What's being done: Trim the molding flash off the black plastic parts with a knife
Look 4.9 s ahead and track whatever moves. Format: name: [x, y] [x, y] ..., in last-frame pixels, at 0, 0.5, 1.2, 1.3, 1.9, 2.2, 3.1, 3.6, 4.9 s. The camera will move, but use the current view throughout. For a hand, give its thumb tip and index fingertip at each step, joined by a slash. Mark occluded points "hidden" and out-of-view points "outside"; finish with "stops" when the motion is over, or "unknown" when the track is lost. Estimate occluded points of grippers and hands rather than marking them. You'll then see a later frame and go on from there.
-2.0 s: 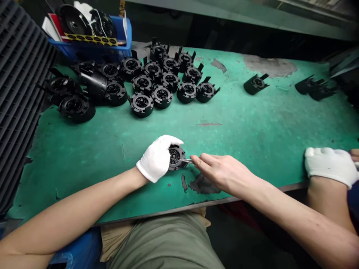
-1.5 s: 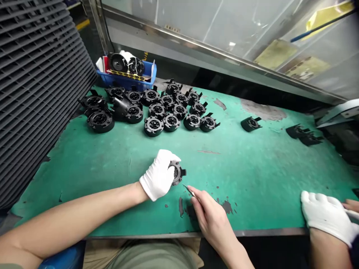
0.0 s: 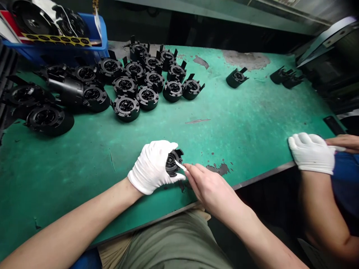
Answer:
round black plastic part: [173, 162] [173, 162] [177, 164] [177, 164] [176, 163] [175, 164] [176, 164] [178, 170] [178, 168]
slim metal knife: [183, 167] [184, 166] [193, 164] [194, 163] [188, 164] [187, 165] [194, 172] [191, 170] [189, 166]
left hand: [188, 179]/[176, 144] [182, 170]/[176, 145] [170, 171]/[184, 145] [171, 172]/[184, 145] [180, 180]/[183, 146] [178, 178]/[183, 148] [180, 174]/[180, 148] [189, 180]/[178, 162] [187, 183]/[179, 157]
right hand: [187, 174]/[182, 169] [188, 173]/[185, 167] [201, 171]/[192, 164] [202, 169]/[192, 163] [198, 167]/[191, 163] [199, 167]/[191, 162] [198, 180]/[191, 167] [195, 178]/[194, 164] [203, 174]/[197, 167]

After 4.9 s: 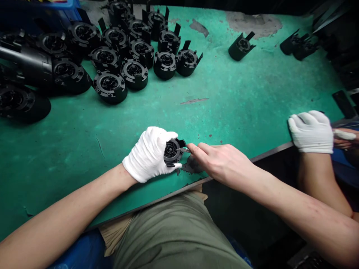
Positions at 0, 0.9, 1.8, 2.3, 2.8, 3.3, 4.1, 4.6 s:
slim metal knife: [186, 149] [185, 160] [191, 157] [190, 157] [189, 157] [202, 150] [184, 151] [183, 147]
left hand: [182, 166]/[174, 140] [190, 165]/[172, 146] [178, 171]/[182, 131] [179, 170]/[180, 136] [181, 170]/[179, 144] [180, 168]/[177, 135] [180, 161]/[175, 136] [181, 161]/[175, 136]
right hand: [200, 156]/[193, 150] [189, 164]/[183, 159] [196, 166]/[192, 153] [201, 165]/[195, 157] [210, 163]/[196, 156] [204, 158]/[196, 150] [195, 156]/[191, 156] [197, 152]/[191, 152]

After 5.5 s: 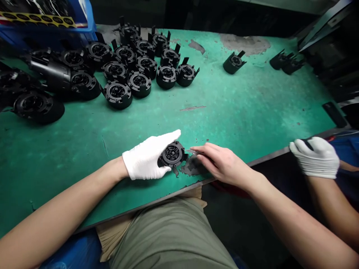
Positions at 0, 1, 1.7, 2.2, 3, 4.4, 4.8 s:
round black plastic part: [173, 154] [172, 154] [173, 154] [167, 142] [169, 148] stops
slim metal knife: [195, 152] [185, 152] [185, 153] [197, 137] [181, 144] [182, 145] [181, 148]
left hand: [167, 165]/[179, 132] [174, 171]/[181, 136] [174, 173]/[181, 137] [178, 164]/[168, 126] [179, 166]/[174, 139] [179, 166]/[174, 141] [179, 166]/[173, 142]
right hand: [200, 158]/[192, 151] [197, 150]/[187, 148] [198, 149]/[186, 148] [203, 143]/[193, 131] [197, 148]/[186, 141] [199, 148]/[187, 142] [201, 149]/[185, 144]

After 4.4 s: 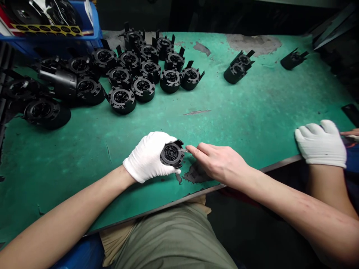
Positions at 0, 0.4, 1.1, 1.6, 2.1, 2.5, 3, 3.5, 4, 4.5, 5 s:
slim metal knife: [185, 151] [185, 154] [185, 153] [185, 150] [191, 145] [187, 158] [186, 157] [185, 153] [196, 147] [188, 151] [190, 151]
left hand: [182, 173]/[177, 147] [183, 173]/[177, 148] [182, 173]/[176, 148] [183, 171]/[171, 148] [182, 173]/[174, 134] [184, 174]/[173, 135] [186, 175]/[174, 137] [185, 174]/[174, 138] [174, 157]/[178, 136] [181, 166]/[179, 141] [179, 165]/[178, 145]
right hand: [203, 154]/[191, 148] [205, 156]/[189, 150] [205, 154]/[189, 149] [204, 152]/[190, 149] [200, 150]/[191, 145] [194, 162]/[190, 155] [197, 159]/[191, 157] [197, 154]/[190, 152] [202, 154]/[196, 147] [194, 153]/[194, 152] [197, 152]/[194, 151]

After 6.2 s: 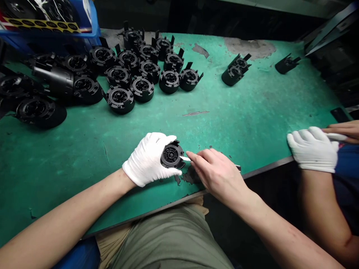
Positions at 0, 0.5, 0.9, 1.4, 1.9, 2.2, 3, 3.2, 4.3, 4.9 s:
slim metal knife: [187, 159] [184, 158] [184, 155] [192, 152] [188, 153] [186, 154] [189, 149] [189, 151] [191, 165] [199, 157]
left hand: [182, 175]/[175, 138] [182, 174]/[175, 139] [180, 170]/[174, 138] [175, 163]/[177, 138] [175, 165]/[178, 142] [182, 177]/[179, 143] [181, 171]/[180, 146] [181, 171]/[180, 147] [182, 171]/[180, 144] [181, 172]/[178, 148]
right hand: [194, 163]/[189, 154] [192, 160]/[189, 159] [192, 158]/[188, 157] [198, 158]/[194, 152] [192, 156]/[191, 155] [194, 155]/[196, 156] [194, 152]/[191, 151] [193, 153]/[191, 153] [197, 161]/[187, 152] [202, 163]/[194, 152]

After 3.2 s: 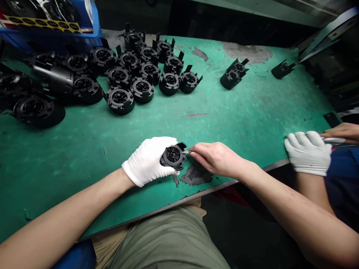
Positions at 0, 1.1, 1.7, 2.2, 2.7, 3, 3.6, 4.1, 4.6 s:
round black plastic part: [173, 156] [175, 156] [175, 156] [176, 156] [176, 156] [176, 156] [171, 162] stops
slim metal knife: [187, 152] [190, 166] [198, 159] [189, 162] [188, 163] [188, 164] [198, 160] [192, 177] [180, 175]
left hand: [180, 172]/[179, 148] [181, 172]/[179, 145] [180, 173]/[176, 149] [180, 173]/[178, 148] [179, 172]/[177, 149] [180, 173]/[177, 149] [166, 153]/[176, 142] [174, 170]/[179, 147] [173, 184]/[177, 147]
right hand: [192, 155]/[190, 154] [196, 163]/[186, 153] [201, 164]/[193, 153] [191, 166]/[190, 161] [193, 168]/[191, 165] [191, 169]/[189, 166] [202, 167]/[195, 158] [201, 182]/[188, 167] [187, 187]/[183, 177]

